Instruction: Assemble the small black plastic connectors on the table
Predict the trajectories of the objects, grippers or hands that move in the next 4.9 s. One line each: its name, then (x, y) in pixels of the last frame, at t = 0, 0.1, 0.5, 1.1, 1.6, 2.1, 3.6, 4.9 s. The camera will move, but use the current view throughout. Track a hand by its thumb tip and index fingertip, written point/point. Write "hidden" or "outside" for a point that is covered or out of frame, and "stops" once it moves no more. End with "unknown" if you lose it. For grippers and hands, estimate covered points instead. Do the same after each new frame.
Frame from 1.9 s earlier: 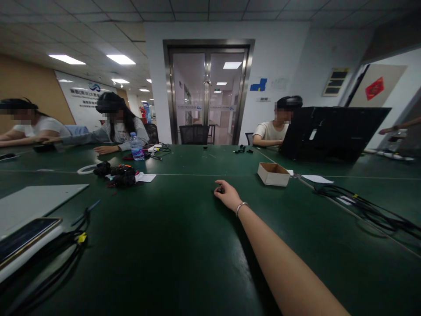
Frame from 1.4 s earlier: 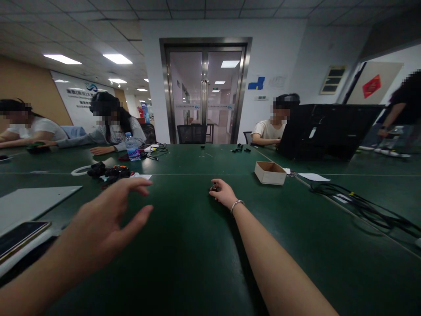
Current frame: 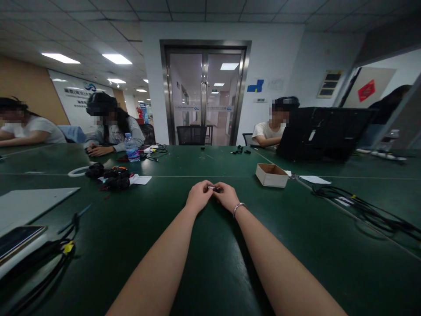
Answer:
right hand: (212, 192)/(212, 190) (211, 193)/(212, 190) (215, 193)/(212, 188) (217, 189)/(215, 184) (217, 191)/(215, 183) (216, 191)/(215, 184) (216, 183)/(216, 187) (217, 181)/(216, 185)

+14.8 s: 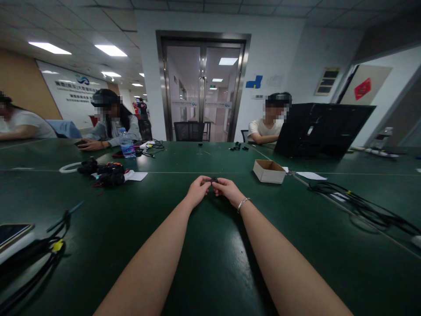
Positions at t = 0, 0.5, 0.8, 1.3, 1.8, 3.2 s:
right hand: (211, 184)/(213, 186) (210, 184)/(213, 186) (210, 185)/(213, 186) (211, 183)/(213, 186) (213, 180)/(213, 178) (208, 194)/(211, 190)

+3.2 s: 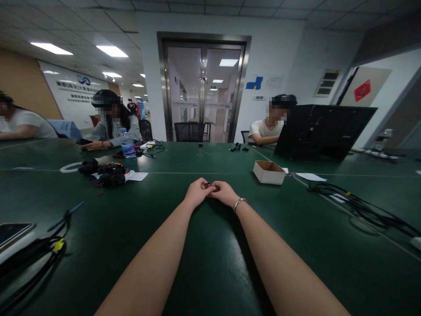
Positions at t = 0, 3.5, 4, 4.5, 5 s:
small silver metal pin: (206, 184) (204, 186) (205, 186) (205, 188) (192, 180)
left hand: (214, 188)/(208, 188) (209, 185)/(209, 189) (210, 189)/(210, 190) (211, 191)/(210, 191) (198, 179)/(197, 180)

